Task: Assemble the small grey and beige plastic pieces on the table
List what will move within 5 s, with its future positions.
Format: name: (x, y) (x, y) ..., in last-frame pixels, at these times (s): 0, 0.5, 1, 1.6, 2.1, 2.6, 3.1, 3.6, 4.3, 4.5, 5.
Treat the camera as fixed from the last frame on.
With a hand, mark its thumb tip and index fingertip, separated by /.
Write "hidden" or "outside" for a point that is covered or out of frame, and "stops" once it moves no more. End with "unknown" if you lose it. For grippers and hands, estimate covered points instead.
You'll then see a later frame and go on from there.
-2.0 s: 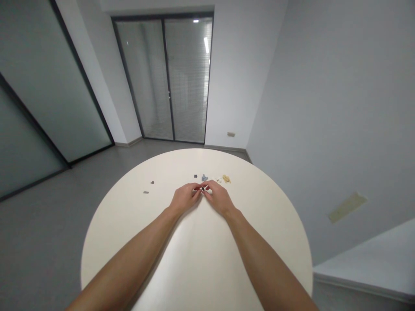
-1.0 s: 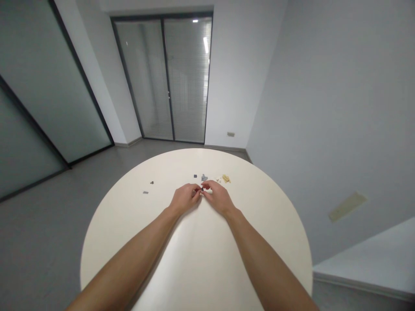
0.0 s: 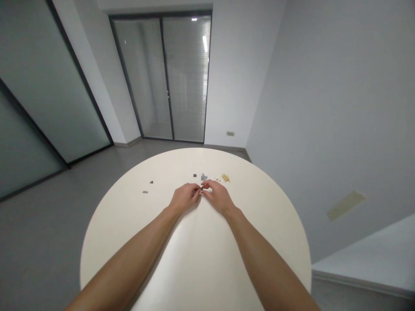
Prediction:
left hand: (199, 191)/(201, 191) (199, 191)/(201, 191) (200, 190)/(201, 192) (191, 186)/(191, 188) (189, 186)/(189, 188) (190, 187)/(189, 188) (188, 189)/(191, 186) (190, 189)/(193, 184) (194, 192)/(197, 182) (193, 193)/(196, 182) (193, 192)/(194, 179)

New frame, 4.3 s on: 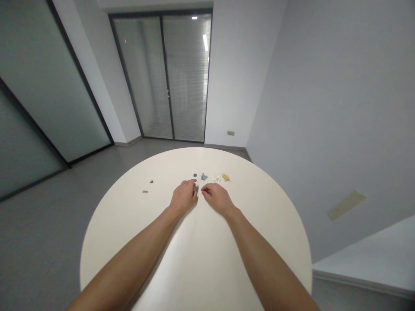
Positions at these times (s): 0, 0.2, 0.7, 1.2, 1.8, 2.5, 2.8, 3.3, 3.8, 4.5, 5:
small grey plastic brick assembly: hidden hidden hidden hidden hidden hidden (201, 190) (200, 189) (202, 182) stops
left hand: (194, 191)/(197, 182) (193, 193)/(196, 181) (193, 192)/(194, 179) (194, 189)/(194, 175) (178, 184)/(170, 175) (192, 189)/(190, 176) (197, 192)/(203, 183) (199, 188)/(198, 182) (203, 183)/(203, 183) stops
right hand: (205, 192)/(202, 192) (205, 192)/(202, 192) (204, 192)/(202, 192) (205, 192)/(202, 192) (205, 192)/(202, 192) (204, 192)/(201, 192) (204, 192)/(201, 192) (202, 191)/(201, 191) (205, 184)/(203, 183) stops

